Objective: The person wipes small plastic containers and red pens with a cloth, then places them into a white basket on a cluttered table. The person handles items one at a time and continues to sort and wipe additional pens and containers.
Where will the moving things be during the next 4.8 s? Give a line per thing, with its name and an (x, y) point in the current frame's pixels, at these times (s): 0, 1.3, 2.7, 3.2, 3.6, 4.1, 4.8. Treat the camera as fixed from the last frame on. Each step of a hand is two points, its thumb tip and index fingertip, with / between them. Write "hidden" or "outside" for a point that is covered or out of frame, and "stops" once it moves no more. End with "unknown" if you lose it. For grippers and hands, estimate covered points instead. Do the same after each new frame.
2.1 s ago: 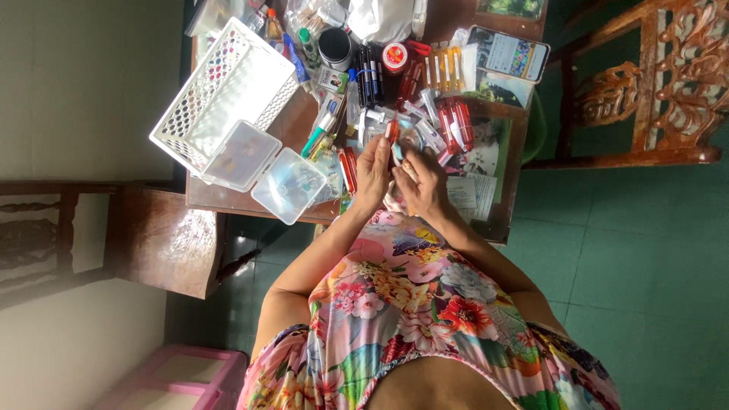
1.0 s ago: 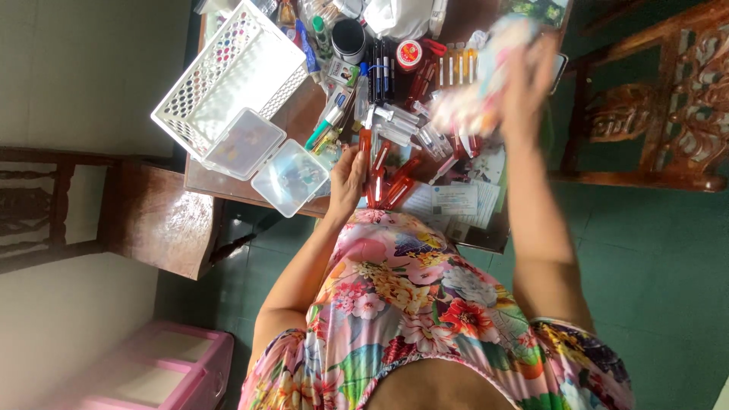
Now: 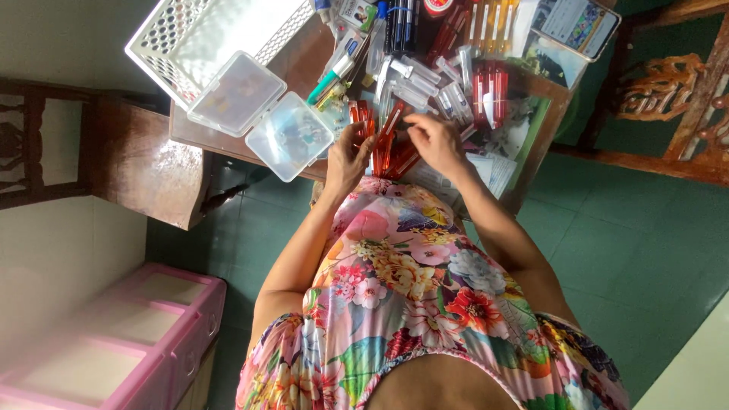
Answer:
left hand: (373, 135)/(365, 125) (385, 138)/(391, 135) (378, 135)/(375, 131) (394, 138)/(390, 136) (383, 138)/(378, 138) (385, 139)/(381, 139) (386, 133)/(382, 134)
right hand: (411, 131)/(405, 124) (394, 153)/(399, 134) (425, 138)/(426, 134) (396, 162)/(396, 167) (406, 131)/(398, 114) (397, 128)/(394, 114) (410, 125)/(413, 115)

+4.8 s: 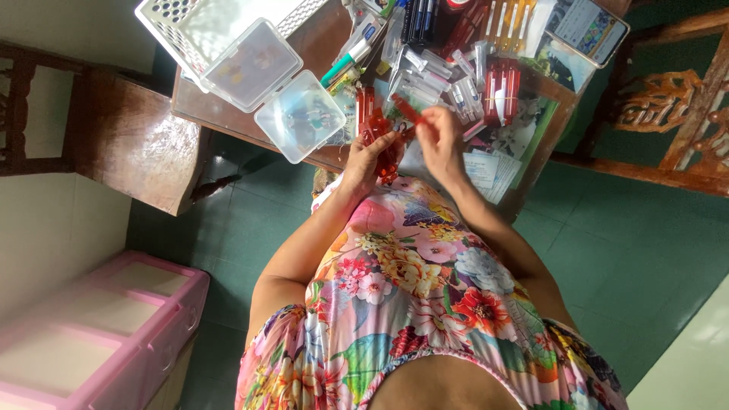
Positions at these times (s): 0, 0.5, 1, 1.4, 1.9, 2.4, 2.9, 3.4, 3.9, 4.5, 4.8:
bunch of red tubes: (384, 146) (382, 148) (378, 149) (373, 151) (338, 156) (366, 151) (366, 152) (358, 154) (373, 143) (390, 187) (391, 190)
left hand: (397, 130)/(392, 131) (401, 137)/(393, 135) (399, 136)/(391, 135) (388, 141)/(377, 136) (350, 148)/(343, 142) (374, 146)/(373, 141) (372, 145)/(374, 140) (358, 147)/(364, 142) (380, 139)/(382, 134) (397, 190)/(404, 172) (399, 199)/(406, 179)
right hand: (420, 124)/(424, 115) (425, 129)/(419, 120) (420, 129)/(426, 117) (399, 146)/(389, 145) (371, 147)/(373, 143) (413, 145)/(421, 114) (387, 147)/(388, 131) (385, 127)/(384, 99) (377, 171)/(384, 139) (383, 161)/(378, 154) (382, 161)/(383, 156)

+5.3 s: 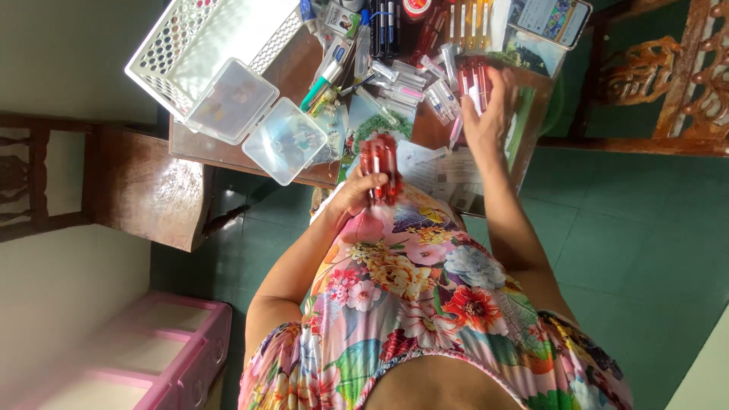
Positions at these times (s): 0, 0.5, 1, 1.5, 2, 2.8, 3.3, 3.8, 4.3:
bunch of red tubes: (380, 167) (374, 167) (359, 159) (261, 145) (222, 106) (228, 101) stops
left hand: (386, 180)/(391, 168) (380, 176)/(381, 164) (363, 168)/(375, 154) (258, 160)/(278, 130) (216, 114)/(238, 93) (223, 108)/(245, 91) stops
right hand: (467, 93)/(488, 69) (475, 112)/(489, 85) (496, 84)/(509, 65) outside outside outside outside outside outside

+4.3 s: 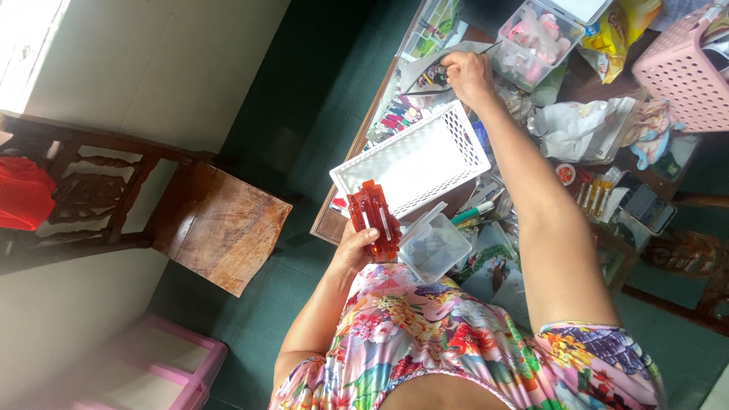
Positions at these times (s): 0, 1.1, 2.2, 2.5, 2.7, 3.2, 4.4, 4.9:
bunch of red tubes: (374, 221) (474, 310) (531, 349) (554, 380) (548, 375) (501, 349) (491, 310) (501, 327)
left hand: (377, 232)/(387, 212) (476, 305)/(464, 281) (498, 342)/(502, 317) (505, 379)/(515, 349) (501, 366)/(516, 342) (465, 348)/(483, 322) (480, 314)/(466, 273) (489, 331)/(483, 293)
right hand: (453, 64)/(441, 61) (484, 269)/(473, 263) (483, 289)/(477, 289) (482, 288)/(480, 287) (515, 292)/(505, 299) (521, 314)/(519, 329) (474, 364)/(467, 306) (501, 345)/(496, 325)

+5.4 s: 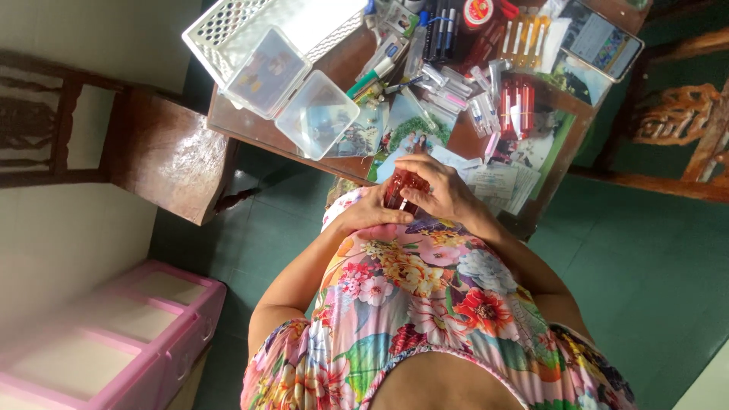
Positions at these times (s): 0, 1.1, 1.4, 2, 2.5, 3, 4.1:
bunch of red tubes: (402, 190) (309, 96) (308, 96) (322, 74) stops
left hand: (412, 218)/(413, 189) (334, 162)/(331, 134) (327, 159)/(331, 142) (329, 158)/(330, 138) (402, 178)/(406, 161) (413, 173)/(414, 155) (396, 139)/(403, 136)
right hand: (403, 191)/(397, 162) (340, 118)/(336, 77) (337, 121)/(329, 90) (345, 121)/(345, 77) (459, 126)/(463, 113) (431, 114)/(434, 100) (412, 141)/(413, 139)

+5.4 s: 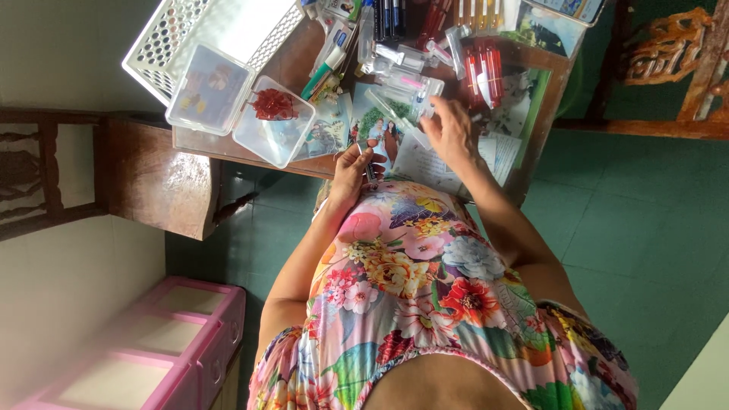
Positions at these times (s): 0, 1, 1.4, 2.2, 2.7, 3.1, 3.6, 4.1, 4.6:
bunch of clear tubes: (368, 163) (372, 146) (385, 149) (391, 140) (387, 137) (381, 147) (378, 146) stops
left hand: (371, 149)/(376, 142) (372, 142)/(379, 138) (391, 142)/(393, 138) (394, 127)/(397, 125) (390, 122)/(389, 114) (381, 127)/(385, 124) (382, 129)/(384, 126) (386, 129)/(387, 122) (379, 125)/(382, 129)
right hand: (421, 118)/(429, 99) (443, 45)/(443, 35) (397, 115)/(394, 114) (453, 39)/(450, 41) (404, 127)/(402, 120) (440, 68)/(441, 65) (449, 58)/(458, 74) (431, 81)/(431, 85) (401, 83)/(401, 82)

